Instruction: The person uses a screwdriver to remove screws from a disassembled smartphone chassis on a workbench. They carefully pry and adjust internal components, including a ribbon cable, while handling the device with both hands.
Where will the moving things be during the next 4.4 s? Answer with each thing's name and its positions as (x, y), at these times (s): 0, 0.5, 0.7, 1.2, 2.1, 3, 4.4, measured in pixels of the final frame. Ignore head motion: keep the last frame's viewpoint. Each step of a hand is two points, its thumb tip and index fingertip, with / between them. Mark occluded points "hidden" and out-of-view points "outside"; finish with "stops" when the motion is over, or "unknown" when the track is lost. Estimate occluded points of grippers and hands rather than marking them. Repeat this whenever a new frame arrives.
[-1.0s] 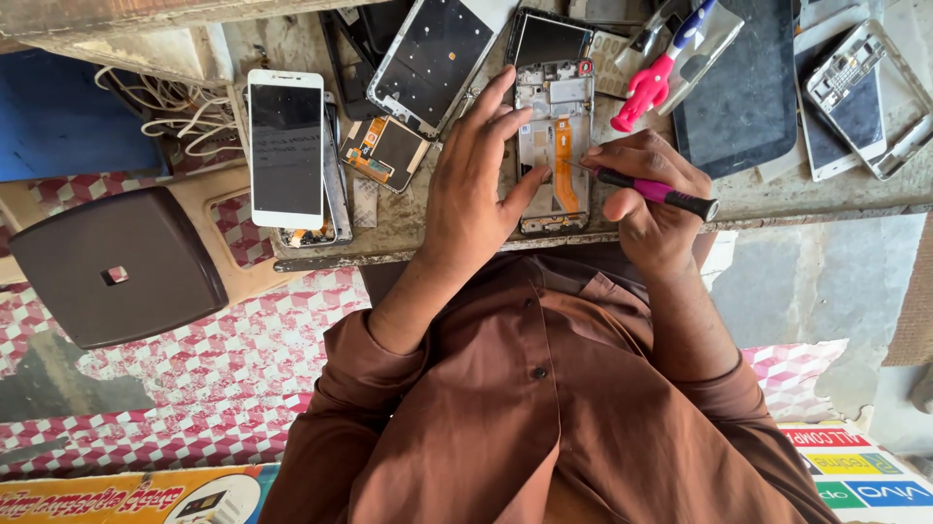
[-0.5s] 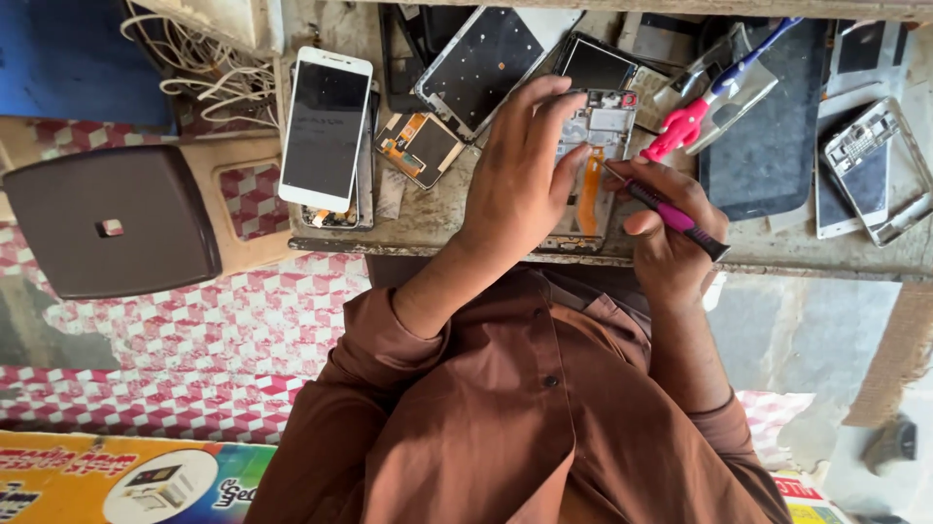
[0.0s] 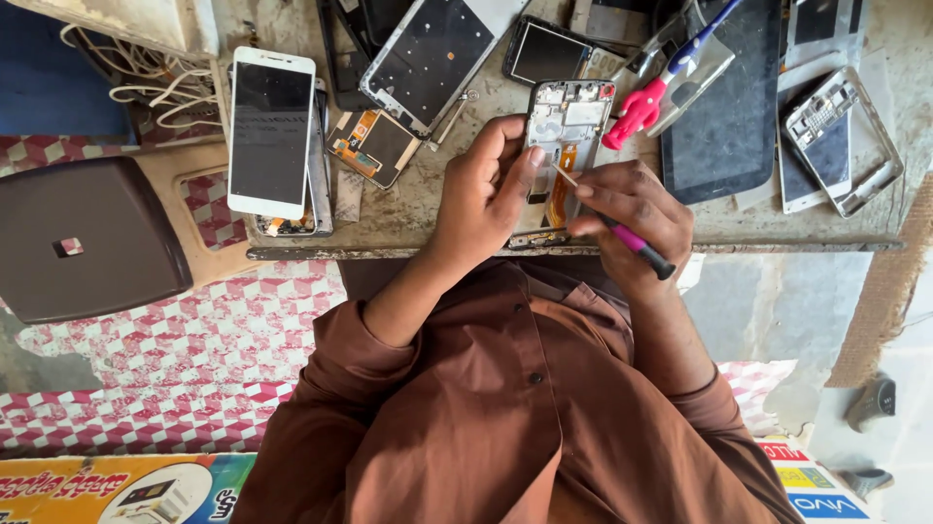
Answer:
black and magenta screwdriver: (620, 231) (625, 227) (623, 220) (619, 217) (626, 210) (621, 209) (618, 216)
left hand: (541, 152)/(543, 136) (543, 152)/(544, 139) (548, 148)/(546, 134) (538, 141)/(526, 151) (538, 137)/(539, 133) (541, 136)/(541, 122) (539, 138)/(537, 119)
right hand: (567, 219)/(590, 190) (579, 192)/(591, 184) (578, 188)/(589, 179) (573, 184)/(581, 174) (573, 177)/(590, 170) (574, 175)/(583, 164) (576, 183)/(580, 174)

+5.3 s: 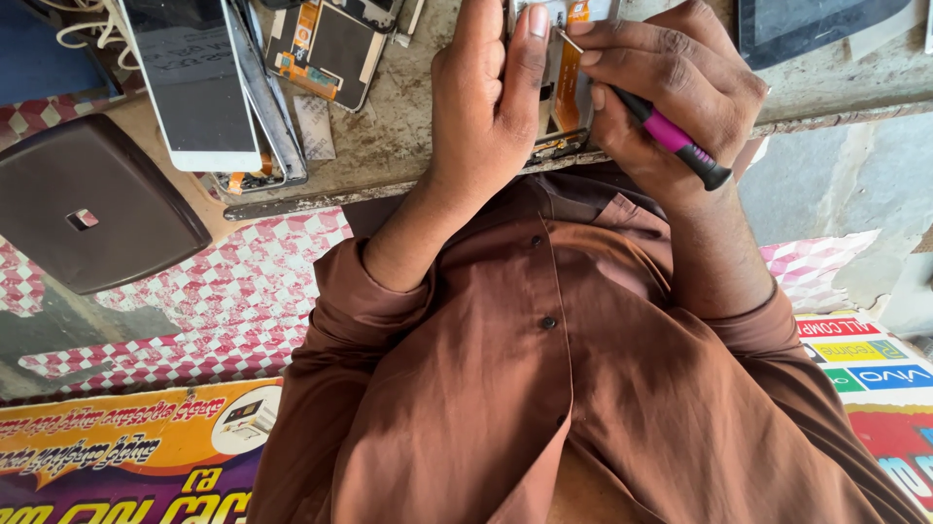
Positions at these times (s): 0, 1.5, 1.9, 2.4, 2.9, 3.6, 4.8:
open smartphone chassis with orange ribbon cable: (558, 42) (557, 46) (561, 39) (589, 43) (591, 45) (552, 52) (560, 51)
black and magenta screwdriver: (656, 124) (653, 128) (661, 127) (661, 129) (652, 131) (639, 133) (663, 126)
left hand: (540, 21)/outside (536, 26)/outside (537, 28)/outside (562, 30)/outside (588, 26)/outside (530, 28)/outside (540, 21)/(536, 4)
right hand: (596, 77)/(595, 58) (594, 66)/(592, 57) (603, 66)/(605, 49) (602, 78)/(613, 60) (594, 91)/(597, 78) (580, 75)/(588, 76) (604, 74)/(613, 70)

